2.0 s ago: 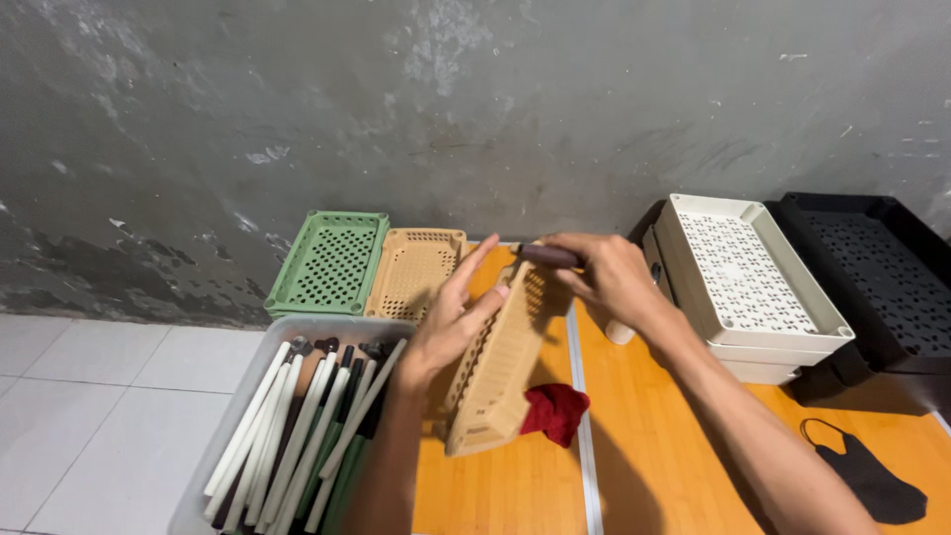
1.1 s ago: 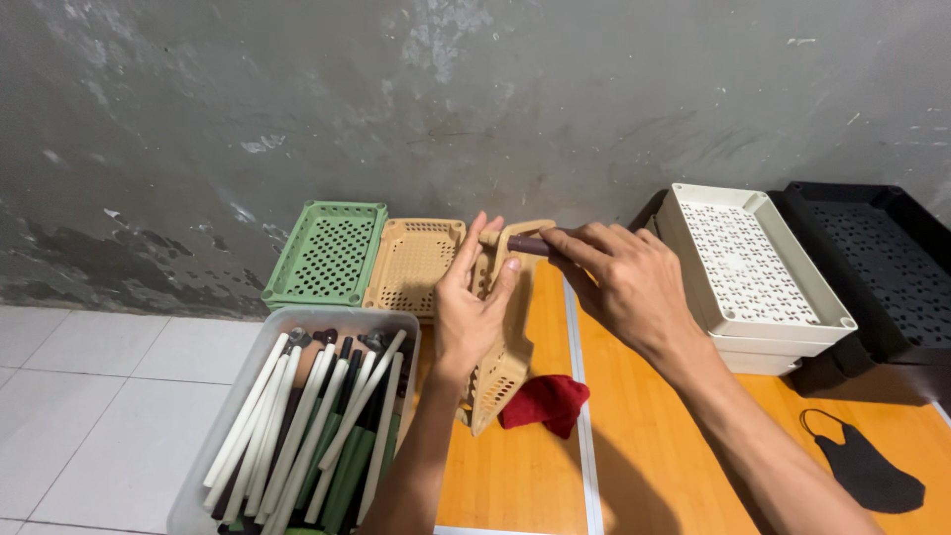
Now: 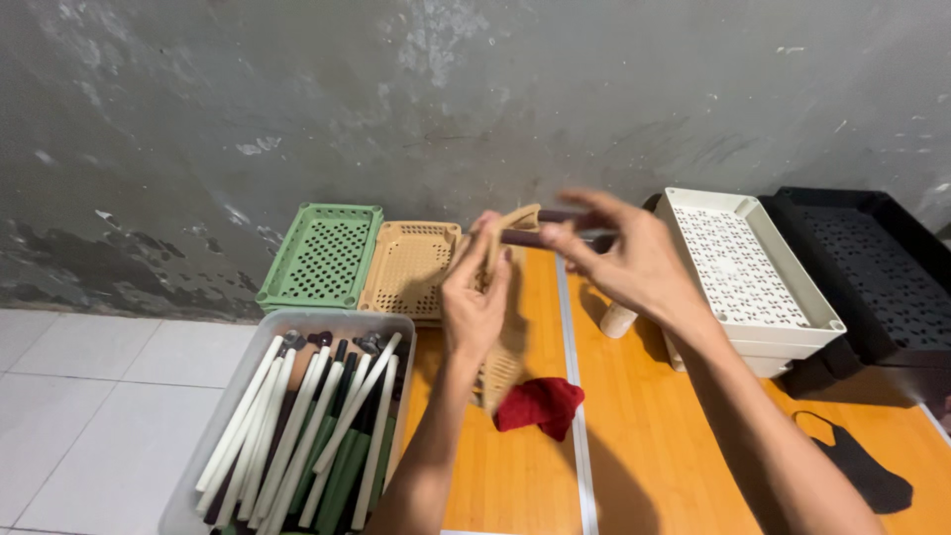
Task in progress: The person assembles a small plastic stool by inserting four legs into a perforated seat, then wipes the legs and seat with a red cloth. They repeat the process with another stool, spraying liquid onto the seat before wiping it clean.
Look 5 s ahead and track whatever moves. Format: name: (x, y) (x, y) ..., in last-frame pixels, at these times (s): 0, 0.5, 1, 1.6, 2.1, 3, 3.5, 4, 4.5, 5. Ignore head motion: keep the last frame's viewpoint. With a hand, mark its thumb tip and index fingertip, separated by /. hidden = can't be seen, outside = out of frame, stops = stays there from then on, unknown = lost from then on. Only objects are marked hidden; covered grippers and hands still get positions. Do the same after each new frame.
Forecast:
tan perforated plastic seat tray: (502, 315) (524, 309) (525, 277) (526, 300) (526, 303) (522, 313) stops
dark brown tube leg: (538, 239) (433, 209) (476, 193) (488, 235) (494, 235) (489, 244) stops
dark brown tube leg: hidden hidden hidden hidden hidden hidden hidden hidden (260, 405) (279, 367)
left hand: (505, 249)/(495, 213) (439, 247)/(435, 232) (475, 288)/(470, 266) (478, 313)/(485, 290) (485, 310)/(485, 292) (448, 347)/(449, 341) (281, 389)/(287, 393) (272, 422)/(269, 416) (267, 421)/(246, 409) (226, 387)/(238, 384)
right hand: (554, 238)/(569, 203) (588, 295)/(592, 286) (578, 283)/(575, 284) (566, 299)/(572, 304) (569, 309)/(580, 314) (561, 340)/(558, 335) (365, 368)/(368, 363) (271, 415)/(270, 396) (257, 386)/(267, 389) (315, 339)/(315, 350)

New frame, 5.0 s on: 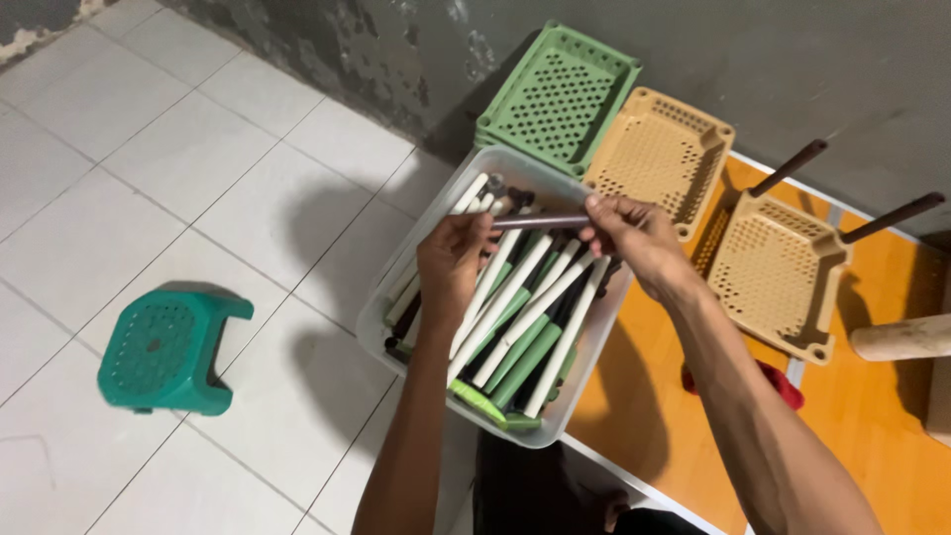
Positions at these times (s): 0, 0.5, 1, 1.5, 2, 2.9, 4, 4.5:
dark brown tube leg: (541, 221) (673, 232) outside outside outside outside outside outside
white spray bottle with black nozzle: (906, 339) (906, 339) (906, 339) (906, 339) (901, 331) outside outside outside
left hand: (485, 218)/(489, 218) (619, 209)/(599, 245) (924, 293)/(923, 269) (941, 307)/(935, 291) (925, 269)/(920, 238) outside outside outside
right hand: (593, 206)/(583, 218) (748, 240)/(732, 232) outside outside outside outside outside outside

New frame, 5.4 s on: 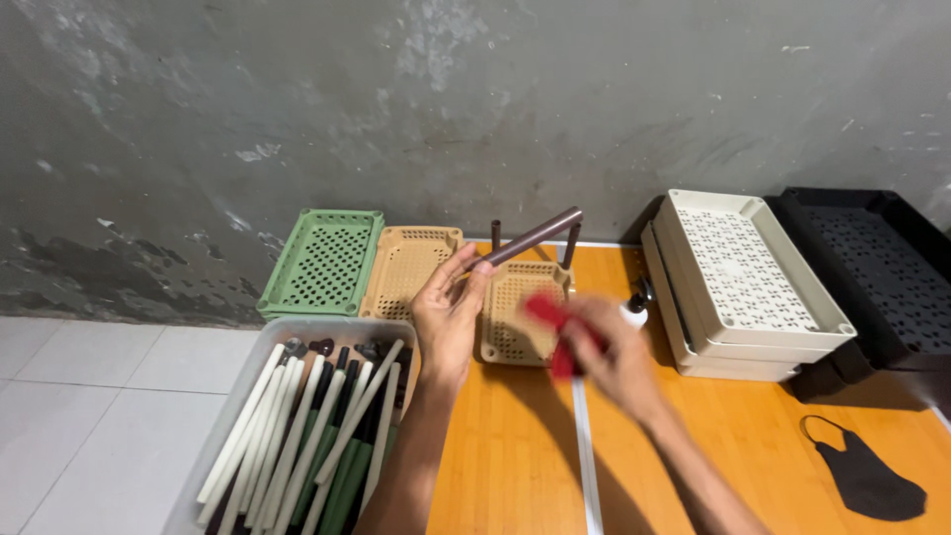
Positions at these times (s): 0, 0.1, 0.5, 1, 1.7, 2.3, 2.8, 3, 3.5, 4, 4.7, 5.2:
dark brown tube leg: (529, 239) (524, 239) (551, 241) (544, 233) (539, 268) (540, 250) (567, 259) (555, 269) (578, 281) (582, 272) (545, 270) (554, 296)
red cloth: (560, 327) (594, 273) (530, 282) (529, 287) (578, 240) (553, 290) (557, 304) (562, 291) (576, 296) (566, 298) (526, 342) (527, 350)
left hand: (483, 272)/(473, 248) (480, 269)/(476, 252) (508, 284)/(507, 277) (515, 295)/(510, 274) (520, 307)/(513, 306) (535, 294)/(530, 270) (557, 321)/(551, 293) (538, 328)/(537, 302) (534, 326)/(541, 313) (510, 288)/(529, 291) (529, 331)/(504, 271) (545, 330)/(540, 292)
right hand: (573, 331)/(564, 313) (609, 285)/(608, 252) (534, 306)/(529, 270) (545, 302)/(534, 274) (590, 243)/(582, 213) (569, 261)/(569, 237) (575, 283)/(546, 271) (591, 264)/(561, 259) (613, 238)/(577, 234) (612, 252)/(579, 242) (532, 305)/(520, 287) (579, 269)/(562, 267)

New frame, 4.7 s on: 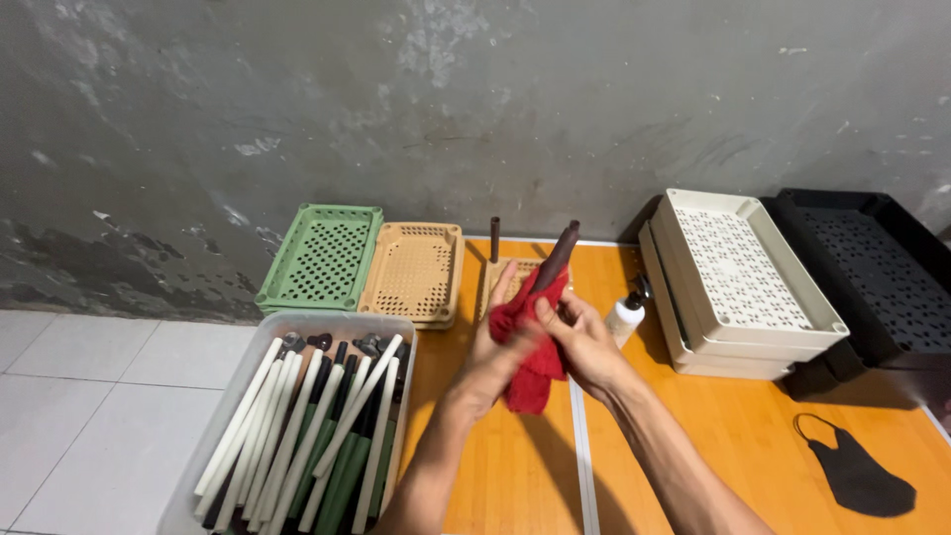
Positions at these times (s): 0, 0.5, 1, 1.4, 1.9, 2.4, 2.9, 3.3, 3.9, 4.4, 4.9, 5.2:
dark brown tube leg: (551, 267) (559, 293) (555, 309) (617, 291) (537, 357) (495, 295) (500, 280) (507, 288) (570, 297) (597, 257) (518, 288) (510, 292)
red cloth: (530, 339) (532, 347) (541, 355) (521, 351) (562, 383) (515, 274) (521, 280) (524, 291) (539, 328) (528, 325) (533, 339) (529, 337)
left hand: (535, 326)/(510, 268) (550, 327)/(546, 289) (563, 342)/(551, 317) (513, 319)/(511, 307) (513, 329)/(558, 326) (488, 280)/(503, 267) (518, 281)/(526, 285) (528, 287)/(528, 286) (516, 291)/(530, 300) (457, 300)/(497, 286) (505, 302)/(517, 270) (515, 296)/(520, 275)
right hand: (538, 301)/(525, 284) (584, 267)/(567, 265) (582, 278)/(576, 268) (652, 236)/(631, 231) (538, 294)/(530, 283) (529, 330)/(536, 302) (554, 314)/(552, 311) (578, 301)/(561, 332) (599, 296)/(603, 294) (630, 286)/(629, 270) (562, 322)/(564, 304) (556, 328)/(550, 315)

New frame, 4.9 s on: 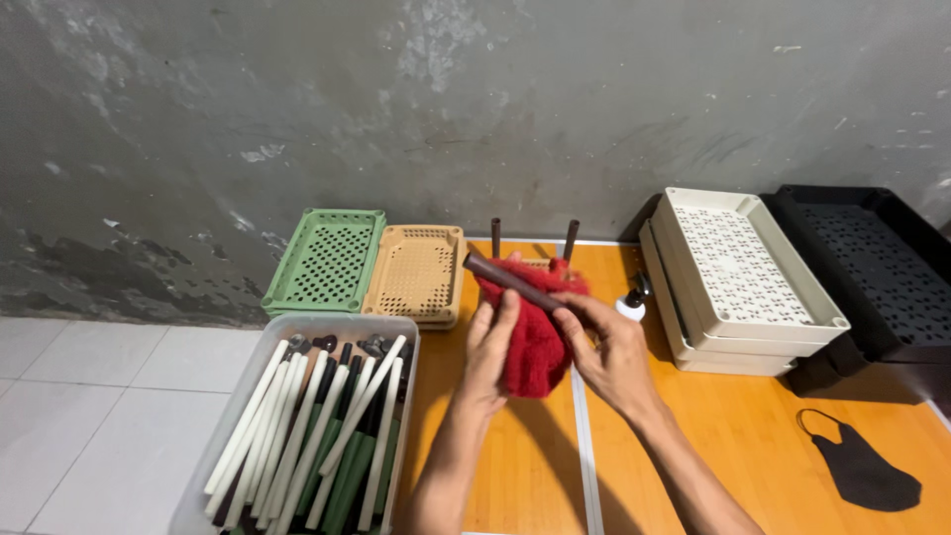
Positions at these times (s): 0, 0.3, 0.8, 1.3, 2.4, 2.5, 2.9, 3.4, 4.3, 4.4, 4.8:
tan perforated plastic seat tray: (532, 278) (532, 278) (532, 278) (532, 278) (532, 278) (532, 278) (532, 278) (522, 279) (495, 241) (492, 242) (465, 227)
dark brown tube leg: (496, 238) (496, 238) (496, 238) (496, 238) (496, 238) (496, 238) (496, 238) (496, 211) (454, 141) (454, 140) (453, 127)
dark brown tube leg: (519, 285) (511, 289) (512, 279) (558, 258) (568, 328) (558, 345) (569, 342) (582, 331) (629, 270) (639, 248) (548, 227)
red cloth: (532, 333) (528, 332) (524, 344) (536, 326) (549, 379) (543, 387) (524, 397) stops
left hand: (505, 298)/(517, 267) (515, 292)/(520, 272) (534, 313)/(532, 306) (551, 304)/(541, 303) (517, 345)/(533, 345) (525, 358)/(531, 355) (521, 372)/(523, 371) (488, 336)/(488, 336) (484, 294)/(470, 278) (481, 292)/(467, 281) (500, 293)/(483, 289)
right hand: (562, 318)/(563, 300) (557, 324)/(551, 312) (567, 301)/(563, 312) (563, 257)/(557, 241) (562, 328)/(565, 304) (553, 347)/(556, 325) (568, 350)/(572, 343) (566, 335)/(583, 343) (609, 274)/(614, 297) (629, 249)/(615, 266) (554, 212)/(547, 201)

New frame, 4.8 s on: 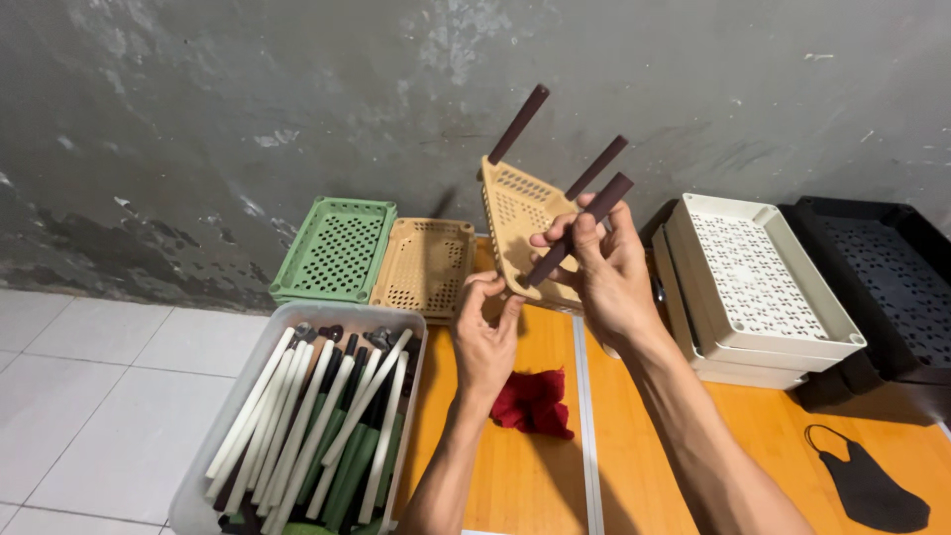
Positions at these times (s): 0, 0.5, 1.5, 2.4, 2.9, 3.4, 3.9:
tan perforated plastic seat tray: (528, 230) (517, 222) (522, 212) (565, 218) (567, 222) (547, 231) (553, 242)
dark brown tube leg: (519, 123) (515, 118) (512, 111) (544, 113) (553, 127) (480, 118) (509, 141)
dark brown tube leg: (578, 230) (569, 235) (561, 226) (548, 212) (549, 212) (497, 222) (493, 265)
left hand: (520, 295)/(504, 290) (522, 298)/(507, 289) (522, 283)/(508, 267) (524, 284)/(509, 275) (519, 284)/(506, 279) (504, 287)/(489, 281) (495, 302)/(493, 296)
right hand: (586, 216)/(577, 204) (563, 231)/(561, 217) (545, 250)/(535, 233) (532, 251)/(516, 224) (522, 252)/(517, 230) (645, 233)/(633, 236) (612, 283)/(613, 277)

